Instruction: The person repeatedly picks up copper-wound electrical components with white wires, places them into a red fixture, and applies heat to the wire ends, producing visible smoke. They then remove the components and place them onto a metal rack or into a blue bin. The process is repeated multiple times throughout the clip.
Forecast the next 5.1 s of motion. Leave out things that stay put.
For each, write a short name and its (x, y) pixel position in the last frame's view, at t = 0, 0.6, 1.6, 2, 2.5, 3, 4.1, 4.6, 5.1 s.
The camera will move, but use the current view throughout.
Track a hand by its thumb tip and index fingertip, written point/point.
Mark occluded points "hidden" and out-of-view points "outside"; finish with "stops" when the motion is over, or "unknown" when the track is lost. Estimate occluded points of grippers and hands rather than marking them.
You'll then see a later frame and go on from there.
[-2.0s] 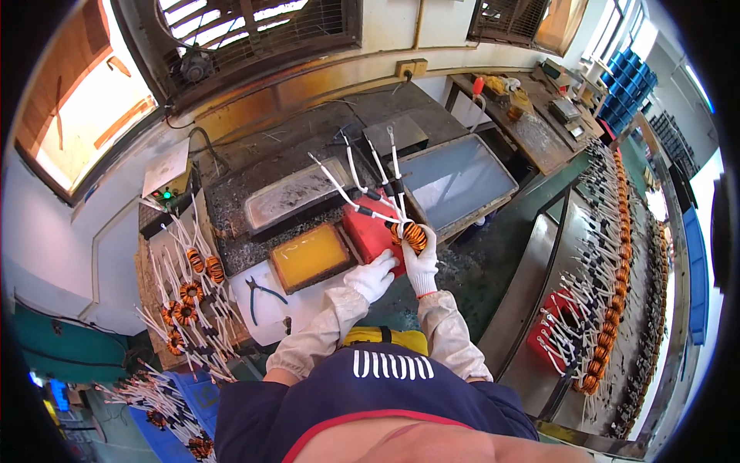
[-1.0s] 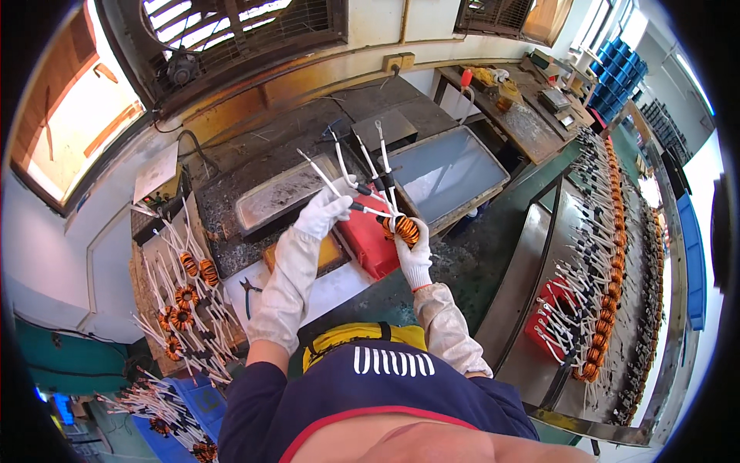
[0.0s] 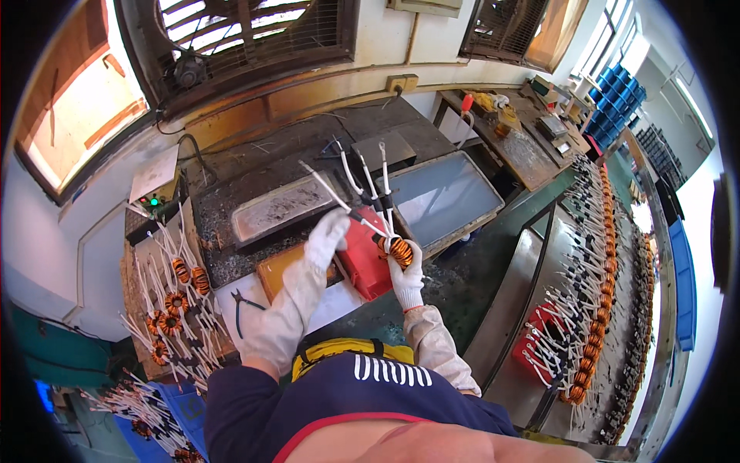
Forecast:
copper-wound toroidal coil with white wires: (399, 251) (409, 248) (416, 240) (420, 238) (416, 242) (409, 244) stops
left hand: (347, 222)/(347, 214) (279, 325)/(272, 318) (258, 335)/(252, 331) (261, 336)/(251, 329) (260, 335)/(253, 332) (257, 335)/(248, 328) (252, 339)/(237, 329) stops
right hand: (392, 257)/(407, 242) (400, 252)/(416, 238) (410, 242)/(425, 231) (412, 240)/(428, 230) (409, 245)/(422, 234) (404, 246)/(417, 236) stops

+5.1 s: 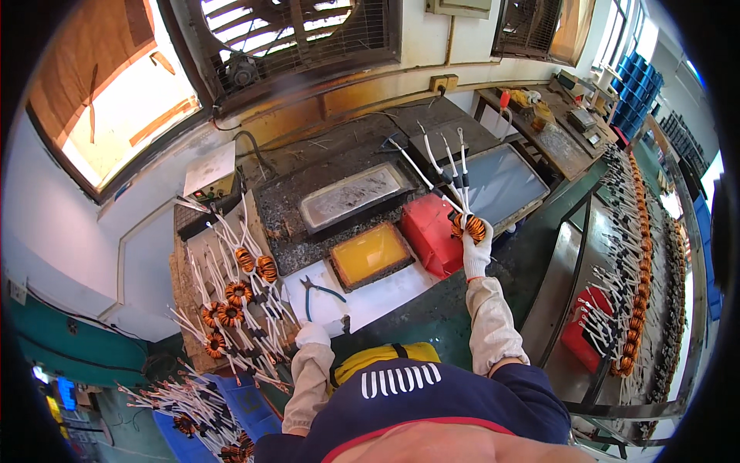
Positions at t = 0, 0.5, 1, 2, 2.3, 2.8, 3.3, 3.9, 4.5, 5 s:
copper-wound toroidal coil with white wires: (474, 228) (473, 227) (473, 227) (473, 226) (472, 226) (471, 226) (492, 229) (574, 276) (617, 372) (612, 377)
right hand: (468, 231)/(479, 220) (467, 231)/(478, 220) (467, 231)/(479, 220) (467, 230)/(478, 220) (467, 230)/(478, 220) (465, 229)/(476, 220) (486, 234)/(499, 223) (576, 285)/(583, 266) (619, 374)/(622, 361) (620, 370)/(623, 370)

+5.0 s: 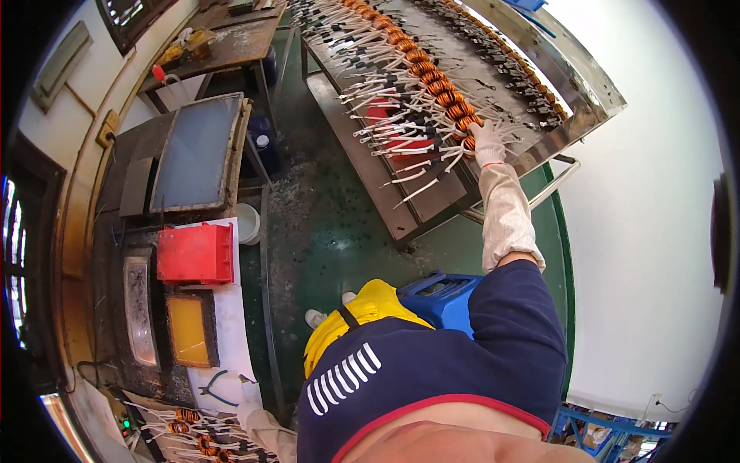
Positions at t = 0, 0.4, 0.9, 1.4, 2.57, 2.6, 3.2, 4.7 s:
copper-wound toroidal coil with white wires: (472, 142) (475, 140) (479, 137) (477, 135) hidden hidden hidden (144, 233)
copper-wound toroidal coil with white wires: (179, 426) (179, 426) (179, 426) (179, 426) (179, 426) (179, 426) (178, 428) (170, 281)
left hand: (250, 398)/(242, 407) (250, 395)/(237, 403) (253, 401)/(237, 408) (256, 402)/(233, 409) (242, 411)/(242, 409) (240, 416)/(241, 413) (191, 420)/(192, 423) (193, 284)/(177, 278)
right hand: (473, 131)/(477, 126) (482, 124)/(489, 130) (462, 166)/(461, 139) (461, 168)/(462, 143) (289, 273)/(283, 272) (285, 279)/(280, 278) (271, 304)/(268, 302) (265, 282)/(260, 281)

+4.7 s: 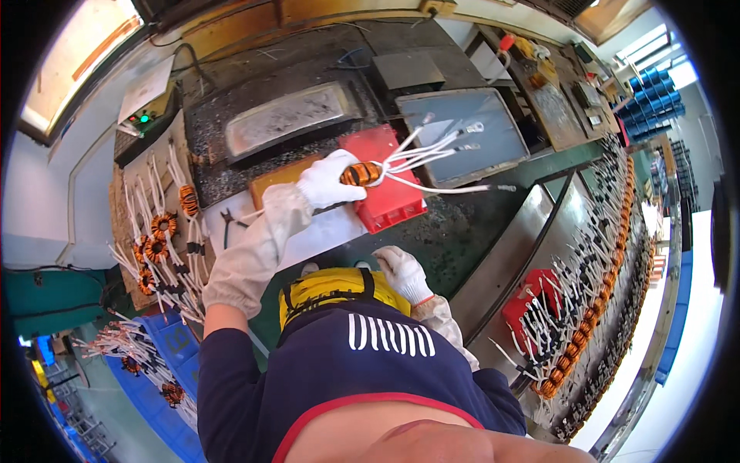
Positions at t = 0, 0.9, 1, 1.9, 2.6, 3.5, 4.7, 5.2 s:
copper-wound toroidal coil with white wires: (360, 174) (389, 177) (390, 177) (399, 171) (382, 170) (384, 169) (373, 172) (371, 172)
left hand: (359, 195)/(354, 168) (365, 222)/(361, 209) (337, 211)/(342, 203) (293, 160)/(309, 154) (294, 188)/(311, 181) (303, 176)/(316, 174) (310, 188)/(319, 186) (311, 187)/(321, 185)
right hand: (381, 263)/(379, 256) (399, 187)/(390, 160) (399, 187)/(388, 161) (400, 185)/(398, 156) (390, 182)/(385, 156) (389, 182)/(385, 155) (385, 176)/(372, 163) (386, 176)/(371, 162)

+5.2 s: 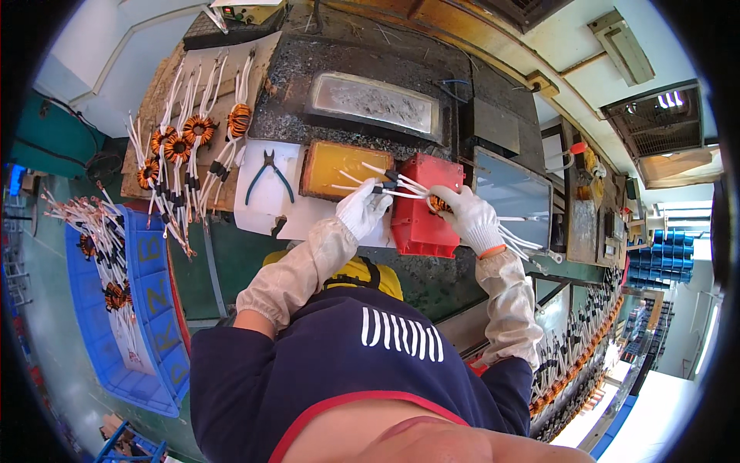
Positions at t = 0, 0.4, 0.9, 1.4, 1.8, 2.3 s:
copper-wound toroidal coil with white wires: (438, 203) (447, 209) (446, 196) (442, 177) (441, 173) (439, 170)
left hand: (368, 180)/(377, 183) (399, 162)/(400, 166) (417, 144)/(411, 148) (419, 129)/(414, 132) stops
right hand: (444, 212)/(439, 193) (447, 221)/(449, 197) (443, 207)/(450, 184) (439, 187)/(447, 166) (438, 181)/(446, 162) (437, 179)/(444, 159)

